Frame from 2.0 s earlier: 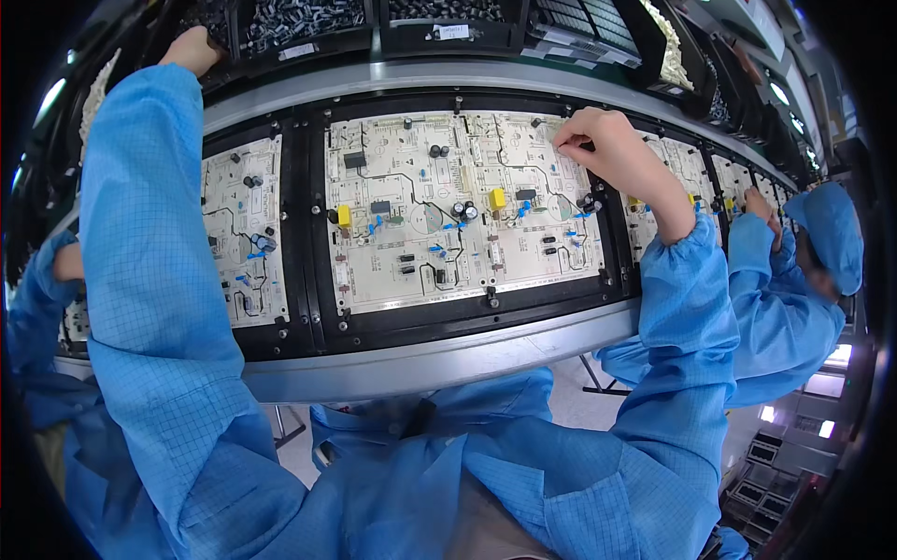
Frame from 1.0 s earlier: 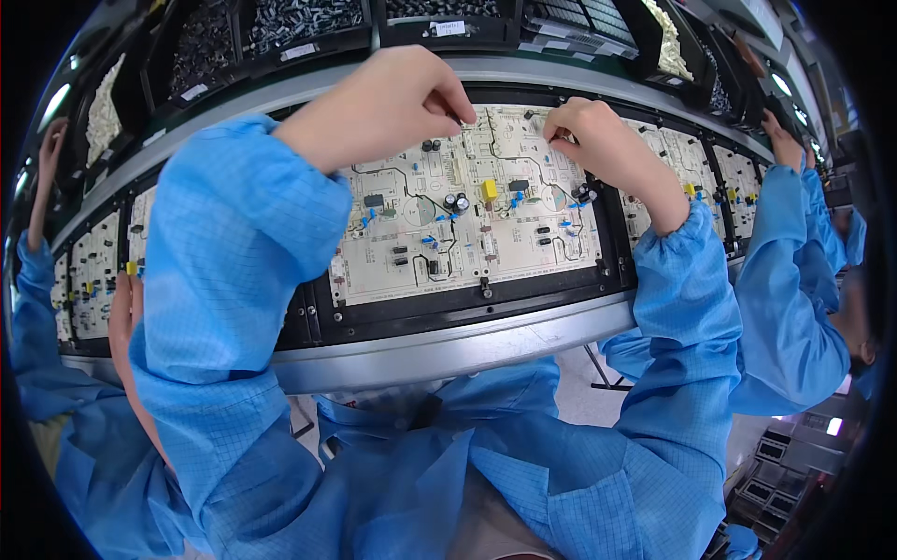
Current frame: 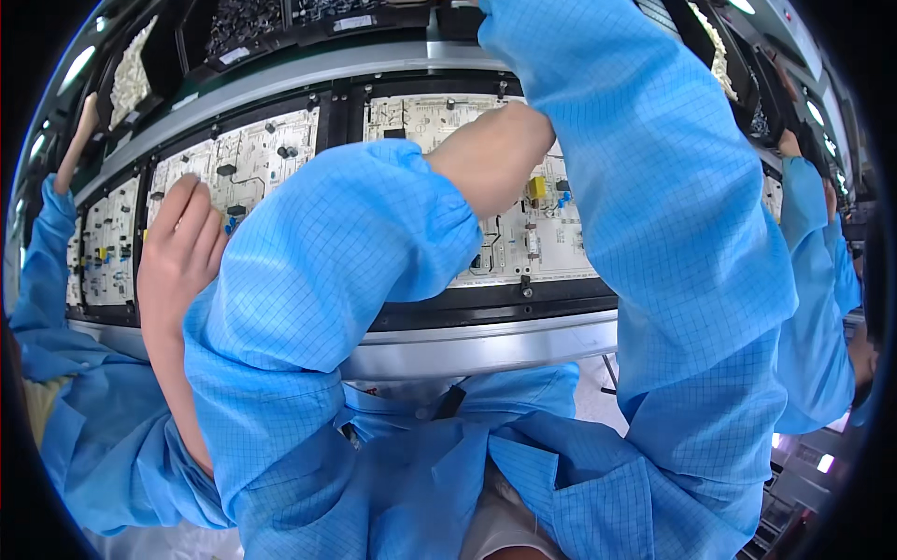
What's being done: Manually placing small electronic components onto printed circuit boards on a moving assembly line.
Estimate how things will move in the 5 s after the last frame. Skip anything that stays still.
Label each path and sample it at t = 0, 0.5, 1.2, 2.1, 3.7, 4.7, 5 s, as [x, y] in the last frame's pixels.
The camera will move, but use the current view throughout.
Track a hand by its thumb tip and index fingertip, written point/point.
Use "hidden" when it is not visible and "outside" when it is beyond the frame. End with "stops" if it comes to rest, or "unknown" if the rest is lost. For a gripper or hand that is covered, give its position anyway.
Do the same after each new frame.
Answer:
left hand: [519, 158]/[541, 147] [523, 168]/[540, 163] [508, 169]/[515, 160] [526, 167]/[540, 155] outside outside [536, 21]/[529, 13]
right hand: outside outside outside [620, 78]/[624, 67] [618, 268]/[617, 250] [613, 274]/[617, 260] [647, 264]/[649, 254]

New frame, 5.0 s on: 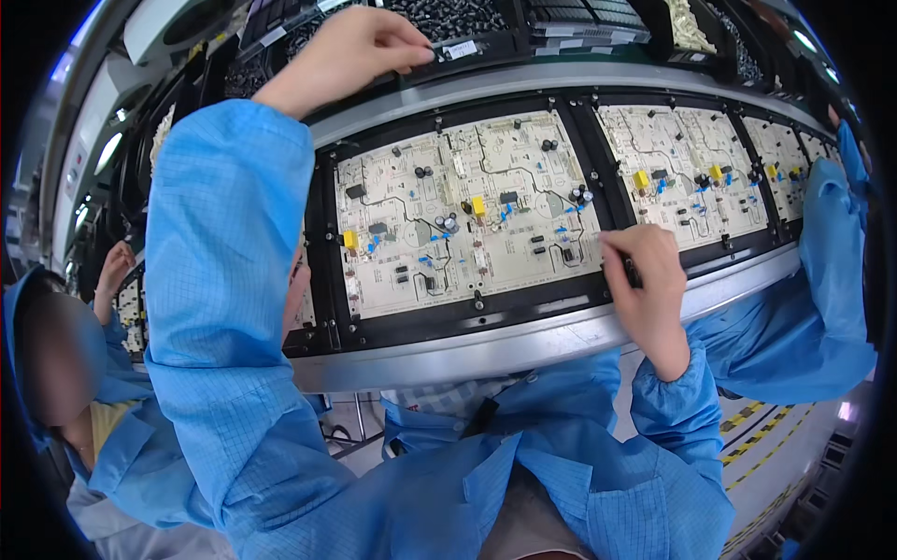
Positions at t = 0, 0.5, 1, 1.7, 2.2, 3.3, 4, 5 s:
black rectangular component: [429, 53] [473, 157] [472, 154] [473, 153] [470, 154] [461, 159] stops
left hand: [421, 55]/[420, 47] [471, 154]/[469, 144] [471, 152]/[469, 141] [472, 149]/[469, 137] [469, 151]/[469, 138] [410, 43]/[389, 51] [191, 139]/[188, 146] [175, 142]/[172, 149]
right hand: [611, 252]/[605, 241] [646, 261]/[645, 248] [644, 265]/[642, 252] [652, 262]/[646, 248] [655, 260]/[648, 247] [681, 248]/[677, 228] [671, 256]/[667, 243] [671, 259]/[668, 246]

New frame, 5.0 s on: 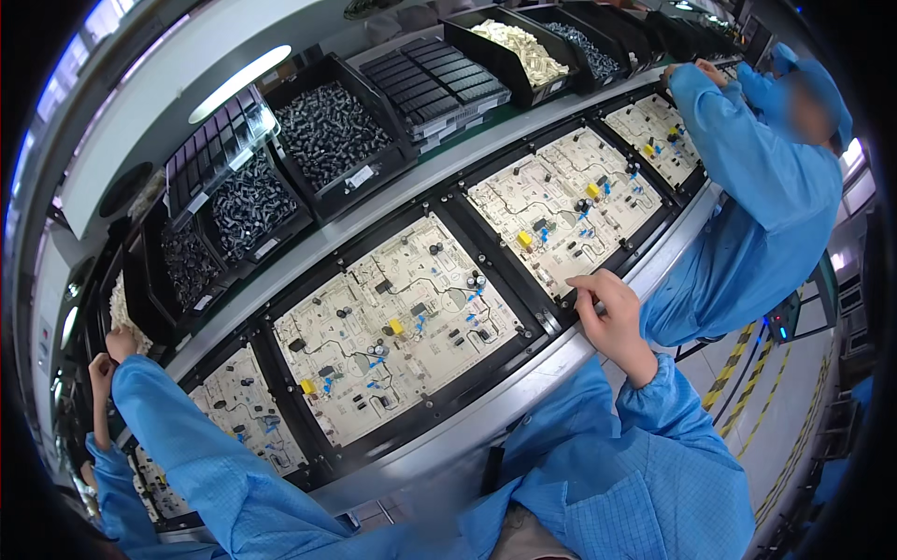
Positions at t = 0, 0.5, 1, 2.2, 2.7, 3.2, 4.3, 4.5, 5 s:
bunch of white connectors: hidden hidden [450, 159] [525, 264] [535, 272] [542, 272] [552, 268] [539, 254] [509, 245]
left hand: [121, 319]/[120, 326] [74, 279]/[74, 289] [443, 150]/[435, 142] [512, 234]/[518, 243] [520, 243]/[526, 253] [528, 240]/[534, 252] [538, 235]/[545, 250] [520, 230]/[529, 239] [502, 222]/[519, 225]
right hand: [583, 291]/[574, 283] [588, 287]/[579, 280] [529, 220]/[531, 163] [518, 150]/[515, 147] [528, 158]/[523, 153] [526, 156]/[522, 151] [525, 161]/[520, 156] [526, 162]/[520, 154] [547, 234]/[537, 215]

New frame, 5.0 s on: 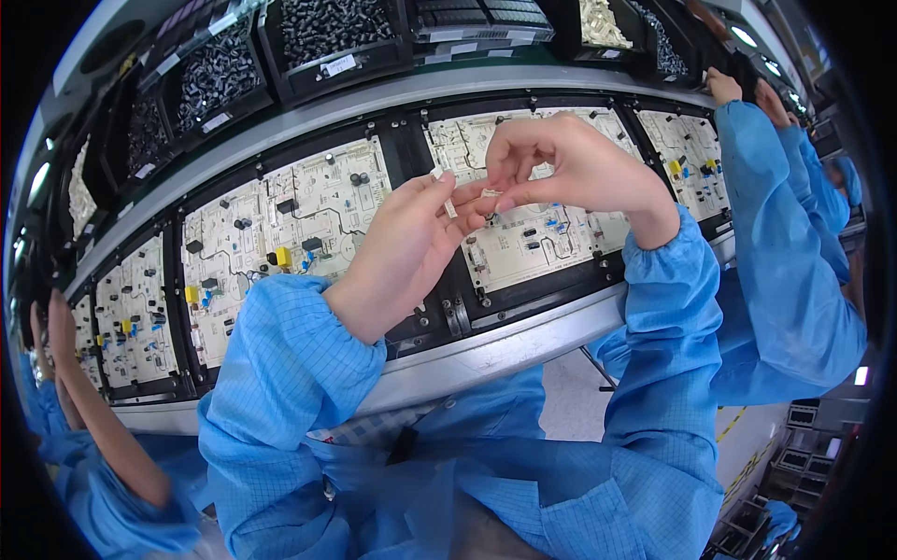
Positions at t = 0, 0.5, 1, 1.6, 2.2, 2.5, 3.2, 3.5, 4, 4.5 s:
bunch of white connectors: [448, 200] [464, 210] [455, 197] [466, 188] [468, 185] [469, 177] [495, 192] [502, 194] hidden hidden
white plastic connector: [489, 195] [611, 92] [604, 92] [595, 110] [593, 111] [594, 110] hidden hidden hidden hidden
left hand: [449, 169]/[472, 181] [471, 173]/[482, 194] [460, 165]/[471, 178] [464, 163]/[471, 181] [463, 158]/[479, 170] [464, 149]/[481, 163] [492, 168]/[519, 172] [507, 166]/[529, 172] outside [74, 122]/[70, 118]
right hand: [503, 205]/[499, 177] [615, 93]/[606, 83] [608, 92]/[607, 84] [602, 108]/[598, 101] [602, 110]/[597, 103] [606, 101]/[600, 93] [576, 135]/[558, 99] [520, 179]/[517, 157] [476, 98]/[465, 78] [482, 130]/[468, 110]

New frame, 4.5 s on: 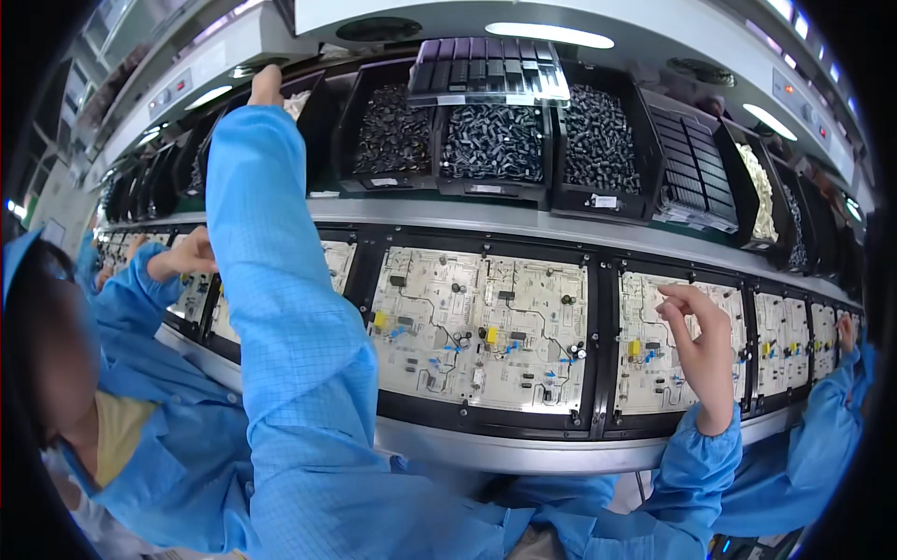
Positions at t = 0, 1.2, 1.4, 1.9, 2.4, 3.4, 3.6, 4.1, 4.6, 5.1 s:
black cylindrical capacitor: hidden hidden hidden [691, 392] [682, 408] [679, 412] [681, 411] [680, 413] stops
black rectangular component: hidden hidden hidden hidden hidden hidden hidden [652, 278] [639, 298] [622, 321]
left hand: [281, 69]/[276, 62] [433, 145]/[427, 136] [425, 131]/[425, 124] [417, 127]/[419, 120] [415, 133]/[411, 120] unknown
right hand: [670, 310]/[666, 292] [504, 148]/[508, 143] [536, 151]/[546, 150] [697, 380]/[696, 367] [681, 403]/[683, 388] [675, 400]/[678, 387] stops

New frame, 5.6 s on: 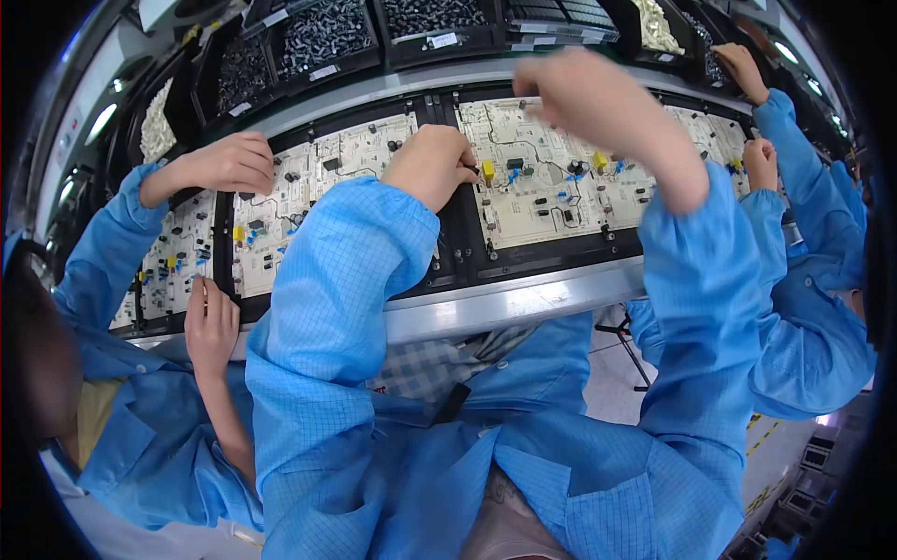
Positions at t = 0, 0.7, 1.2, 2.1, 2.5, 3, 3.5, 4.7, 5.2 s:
small black capacitor: hidden hidden hidden [594, 71] [552, 106] [538, 103] [515, 115] [540, 130] [546, 128]
left hand: [466, 175]/[463, 161] [467, 167]/[465, 161] [319, 212]/[308, 209] [347, 29]/[341, 26] [342, 36]/[328, 33] [358, 34]/[337, 31] [354, 29]/[337, 29] [357, 8]/[348, 16] [362, 28]/[351, 22]
right hand: [534, 110]/[529, 90] [428, 10]/[426, 6] [444, 10]/[445, 2] [598, 75]/[599, 69] [559, 108]/[559, 104] [544, 103]/[543, 96] [523, 113]/[518, 106] [547, 126]/[541, 117] [603, 279]/[586, 238]

